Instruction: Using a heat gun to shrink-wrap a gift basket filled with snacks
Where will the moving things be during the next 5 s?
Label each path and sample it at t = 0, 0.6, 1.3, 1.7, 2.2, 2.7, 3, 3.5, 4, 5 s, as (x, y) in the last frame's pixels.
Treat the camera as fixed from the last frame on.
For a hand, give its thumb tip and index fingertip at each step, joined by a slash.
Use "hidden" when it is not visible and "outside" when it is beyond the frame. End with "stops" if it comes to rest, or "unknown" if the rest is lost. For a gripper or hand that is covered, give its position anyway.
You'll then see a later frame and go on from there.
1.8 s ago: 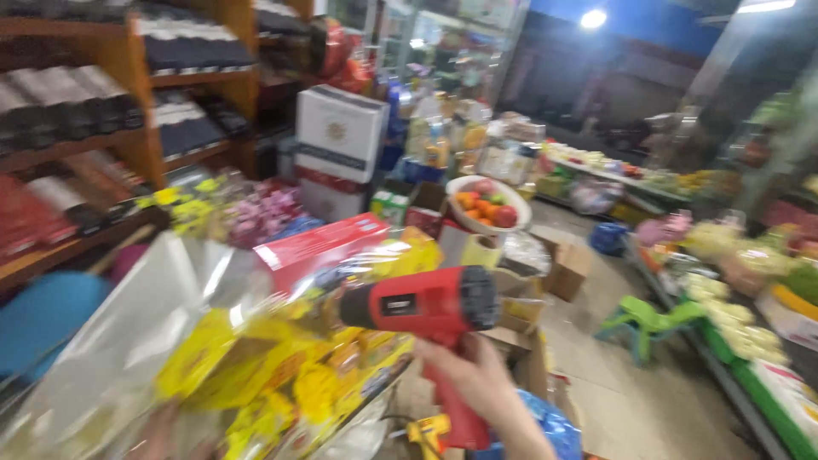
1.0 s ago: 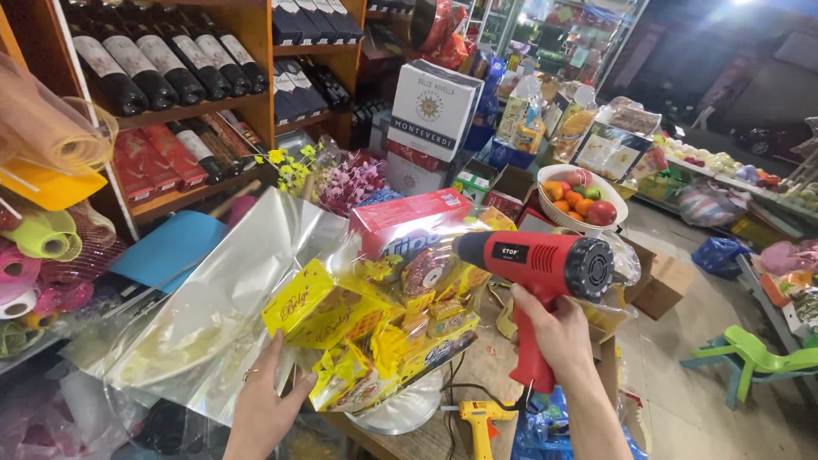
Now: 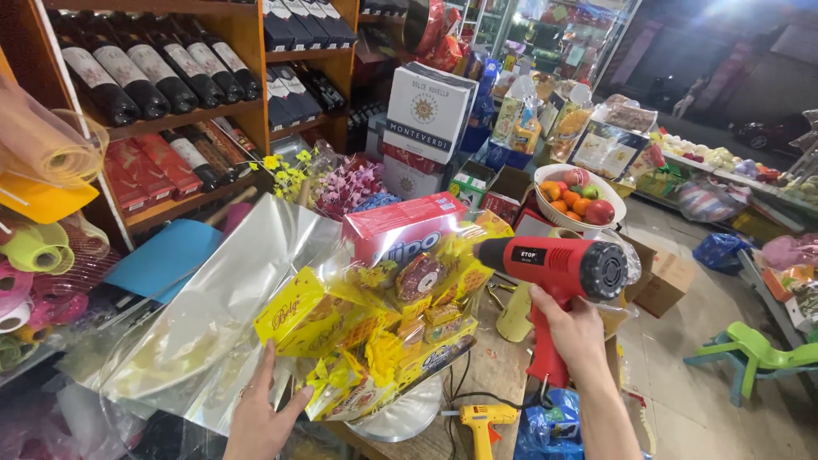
red heat gun: (553, 266) (556, 240) (479, 285) (465, 273) (476, 261) (497, 295) (507, 300) (497, 317) (495, 338) (480, 376)
left hand: (309, 387)/(267, 338) (312, 381)/(266, 337) (314, 388)/(268, 339) (316, 395)/(270, 344) (316, 398)/(271, 345) (318, 396)/(275, 345) (319, 399)/(274, 346) (320, 398)/(275, 348) (318, 403)/(275, 349) (320, 412)/(280, 354)
right hand: (533, 290)/(538, 292) (536, 265)/(541, 269) (475, 325)/(475, 323) (461, 316)/(465, 321) (475, 300)/(477, 297) (491, 327)/(497, 339) (503, 334)/(503, 339) (492, 356)/(492, 355) (489, 377)/(493, 384) (469, 418)/(473, 423)

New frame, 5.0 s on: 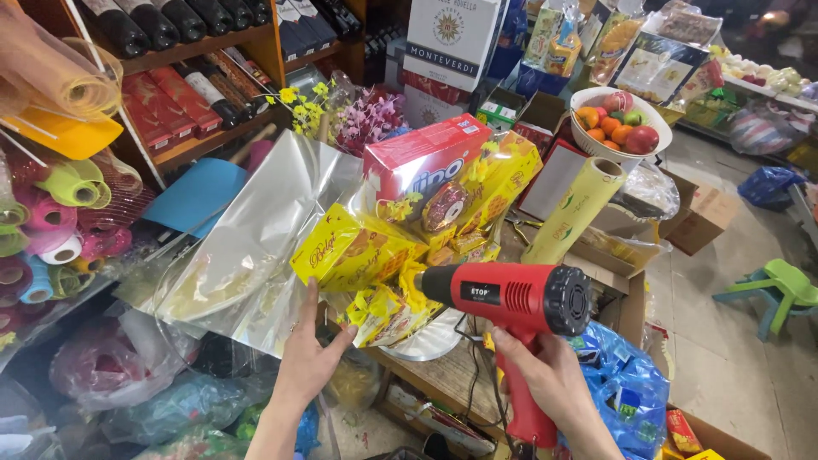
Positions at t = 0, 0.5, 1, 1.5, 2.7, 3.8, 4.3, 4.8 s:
red heat gun: (507, 295) (491, 311) (511, 336) (541, 376) (568, 285) hidden hidden (535, 277)
wrapped snack gift basket: (409, 230) (409, 230) (414, 233) (415, 237) (403, 243) (405, 249) stops
left hand: (352, 327)/(310, 276) (355, 331)/(313, 279) (355, 349)/(343, 304) (354, 349)/(333, 308) (363, 359)/(344, 318) (406, 394)/(395, 346) (416, 406)/(408, 353) (421, 406)/(412, 354)
right hand: (495, 333)/(498, 338) (483, 351)/(485, 352) (505, 378)/(504, 375) (529, 425)/(535, 406) (566, 346)/(568, 330) unknown

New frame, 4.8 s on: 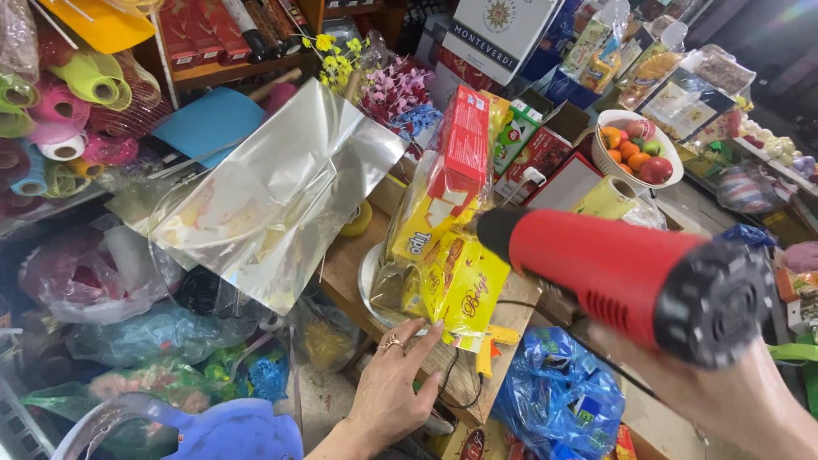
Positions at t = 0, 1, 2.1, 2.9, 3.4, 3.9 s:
red heat gun: (607, 271) hidden (580, 402) (577, 356) (588, 317) (591, 305)
wrapped snack gift basket: (455, 224) (464, 217) (474, 214) (465, 209) (466, 204) (459, 202)
left hand: (438, 374)/(438, 325) (421, 367)/(429, 322) (386, 344)/(388, 297) (369, 316)/(360, 269) (365, 308)/(353, 258) (355, 301)/(339, 251)

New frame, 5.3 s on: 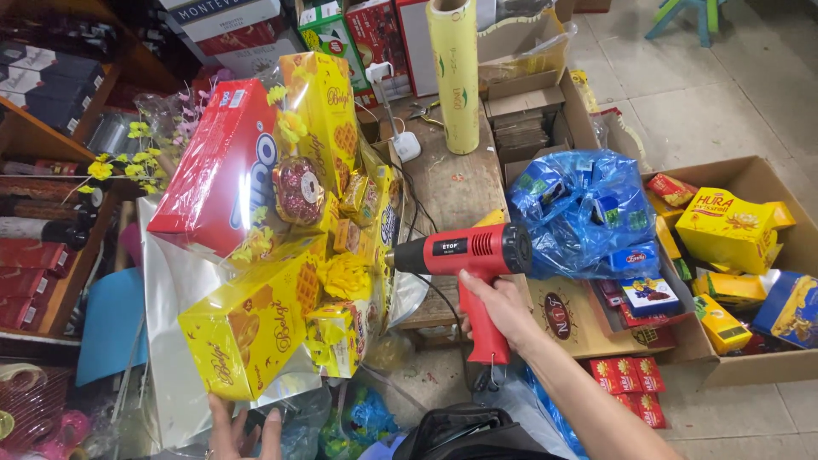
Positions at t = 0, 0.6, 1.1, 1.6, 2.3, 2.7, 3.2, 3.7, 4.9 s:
red heat gun: (463, 252) (470, 255) (471, 272) (473, 277) (462, 292) (461, 298) (454, 313) (457, 321) (471, 291)
right hand: (461, 274)/(464, 296) (467, 276)/(471, 295) (473, 299)/(472, 316) (477, 301)/(476, 321) (470, 315)/(471, 331) (467, 323)/(468, 338) (469, 333)/(470, 354) (477, 343)/(471, 367) (480, 310)/(472, 338)

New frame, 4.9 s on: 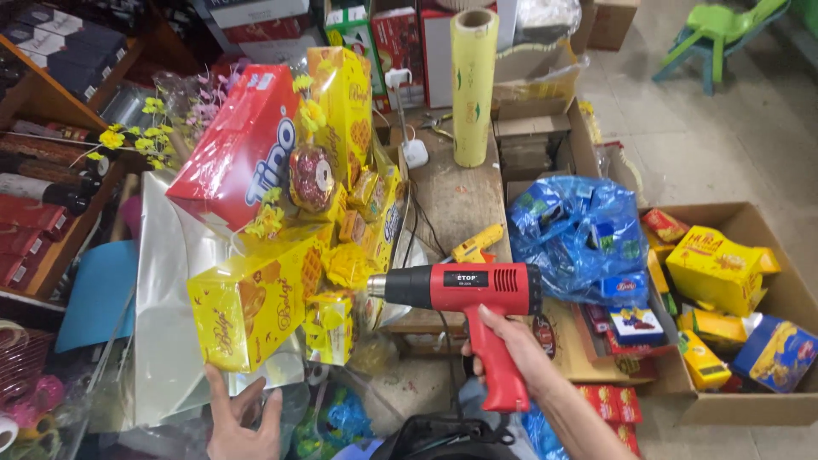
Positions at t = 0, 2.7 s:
red heat gun: (473, 287) (466, 174)
right hand: (480, 306)/(469, 333) (463, 179)/(458, 199)

